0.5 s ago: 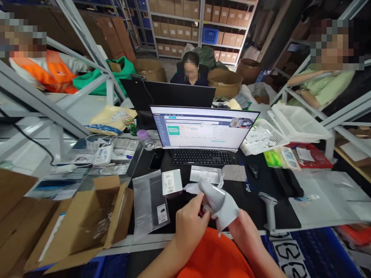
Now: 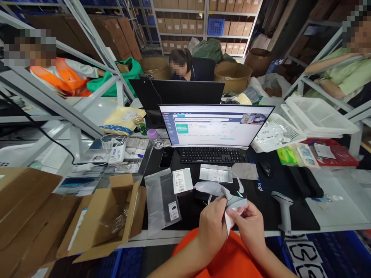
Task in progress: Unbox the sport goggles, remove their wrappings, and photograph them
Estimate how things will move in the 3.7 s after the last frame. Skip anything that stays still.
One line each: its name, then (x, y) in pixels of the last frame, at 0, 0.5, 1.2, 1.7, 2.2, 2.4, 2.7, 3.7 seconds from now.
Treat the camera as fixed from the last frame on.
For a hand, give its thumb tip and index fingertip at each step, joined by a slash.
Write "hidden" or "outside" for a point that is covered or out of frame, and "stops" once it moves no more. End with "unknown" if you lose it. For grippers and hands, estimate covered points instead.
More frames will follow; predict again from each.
gray-framed sport goggles: (231, 199) (231, 197) (232, 188) (234, 191) (235, 192) (235, 195) (233, 196) (236, 210)
white cleaning tissue: (233, 212) (232, 210) (235, 207) (233, 211) (234, 212) (233, 209) (256, 202) (255, 219)
left hand: (230, 210)/(230, 200) (222, 207)/(226, 194) (224, 204)/(230, 192) (224, 204)/(230, 193) (223, 202)/(230, 191) (225, 203)/(228, 192) (222, 198)/(229, 187) (226, 203)/(236, 196)
right hand: (229, 209)/(239, 214) (228, 204)/(243, 215) (237, 192)/(240, 198) (234, 196)/(241, 206) (237, 195)/(248, 210) (230, 205)/(246, 220) (270, 190)/(267, 196) (251, 222)/(269, 225)

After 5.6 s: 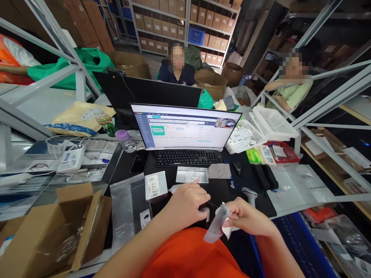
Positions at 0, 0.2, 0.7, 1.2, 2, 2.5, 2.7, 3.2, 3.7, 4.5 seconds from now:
gray-framed sport goggles: (211, 212) (209, 211) (206, 212) (205, 210) (211, 198) (219, 193) (219, 192) (210, 196) (210, 190) (210, 178)
white cleaning tissue: (220, 223) (218, 226) (217, 219) (216, 216) (218, 202) (228, 210) (227, 202) (216, 207) (209, 208) (213, 196)
left hand: (205, 204)/(209, 208) (209, 206)/(208, 211) (200, 202)/(205, 203) (204, 200)/(207, 200) (203, 215)/(208, 192) (203, 205)/(215, 203) (204, 206)/(214, 202) (201, 206)/(212, 199) (204, 204)/(206, 200) (205, 202)/(208, 194)
right hand: (219, 223)/(234, 225) (211, 212)/(225, 215) (222, 226)/(240, 220) (215, 216)/(235, 216) (217, 198)/(232, 210) (228, 193)/(241, 205) (232, 186)/(242, 199) (215, 194)/(229, 209) (210, 200)/(221, 215) (219, 182)/(228, 195)

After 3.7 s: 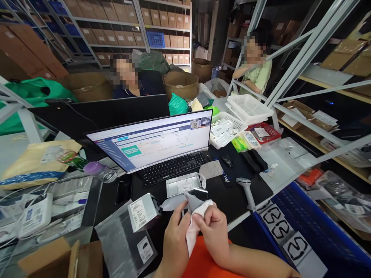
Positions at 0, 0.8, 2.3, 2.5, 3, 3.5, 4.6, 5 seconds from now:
gray-framed sport goggles: (195, 202) (191, 190) (194, 191) (195, 190) (193, 205) (194, 206) (204, 224) (201, 237)
white cleaning tissue: (197, 222) (197, 210) (199, 211) (199, 210) (194, 229) (202, 218) (223, 219) (219, 245)
left hand: (192, 220)/(194, 214) (191, 218)/(193, 208) (190, 223)/(193, 213) (190, 221)/(194, 213) (187, 222)/(190, 217) (186, 224)/(190, 220) (199, 233)/(194, 233) (203, 236)/(201, 234)
right hand: (196, 214)/(210, 225) (198, 194)/(213, 202) (203, 192)/(217, 201) (206, 188)/(216, 200) (195, 217)/(213, 229) (206, 201)/(223, 207) (221, 222)/(228, 212) (204, 234)/(215, 224)

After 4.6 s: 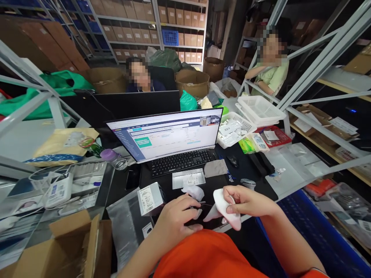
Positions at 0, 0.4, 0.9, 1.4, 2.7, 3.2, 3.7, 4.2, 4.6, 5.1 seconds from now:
gray-framed sport goggles: (208, 213) (204, 225) (198, 225) (198, 220) (192, 205) (194, 207) (198, 196) (191, 204) (191, 198) (193, 202)
white cleaning tissue: (226, 210) (221, 234) (207, 223) (206, 220) (206, 203) (203, 212) (210, 204) (198, 213) (200, 201) (202, 207)
left hand: (202, 222)/(197, 221) (205, 225)/(204, 223) (200, 221)/(196, 219) (199, 213)/(195, 214) (182, 203)/(173, 184) (192, 209)/(191, 194) (192, 212)/(192, 192) (192, 208)/(188, 191) (190, 212)/(193, 193) (187, 216)/(194, 192)
right hand: (225, 212)/(232, 205) (207, 223)/(218, 215) (203, 224)/(217, 213) (198, 223)/(214, 214) (204, 197)/(219, 199) (200, 216)/(215, 223) (210, 193)/(222, 202) (194, 209)/(209, 219) (196, 190)/(215, 192) (198, 191)/(217, 192)

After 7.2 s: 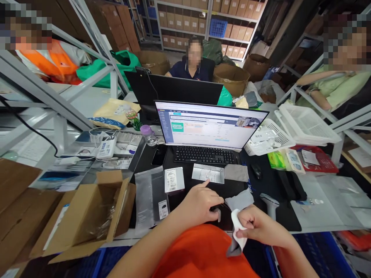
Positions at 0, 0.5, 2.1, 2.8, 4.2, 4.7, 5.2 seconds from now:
gray-framed sport goggles: (223, 216) (225, 203) (218, 189) (213, 192) (221, 206) (218, 209) (216, 212)
white cleaning tissue: (238, 233) hidden (217, 205) hidden (270, 183) stops
left hand: (215, 208)/(223, 205) (210, 200)/(218, 186) (216, 206)/(220, 205) (215, 197)/(211, 197) (208, 195)/(205, 192) (203, 197)/(203, 197) (198, 203)/(202, 206)

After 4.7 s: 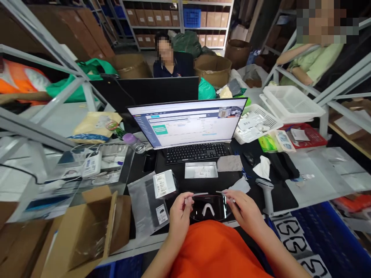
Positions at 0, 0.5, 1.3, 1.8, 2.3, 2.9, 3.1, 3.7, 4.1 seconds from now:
gray-framed sport goggles: (207, 206) (205, 209) (211, 201) (247, 183) (262, 193) (231, 208) (230, 202) (217, 205) (207, 208)
translucent lens wrapper: (239, 187) (239, 187) (239, 187) (239, 187) (239, 187) (209, 188) (210, 191) (198, 192) (198, 204)
left hand: (190, 198)/(192, 196) (185, 205)/(190, 206) (194, 206)/(197, 208) (213, 201)/(216, 200) (230, 194)/(227, 189) (202, 196)/(203, 196) (205, 200)/(207, 202) (199, 210)/(201, 203) (194, 211)/(194, 208)
right hand: (229, 200)/(223, 197) (223, 199)/(217, 197) (229, 204)/(225, 201) (263, 195)/(261, 192) (280, 207)/(275, 205) (256, 218)/(251, 220) (248, 217)/(244, 217) (239, 220)/(230, 217) (228, 215)/(217, 211)

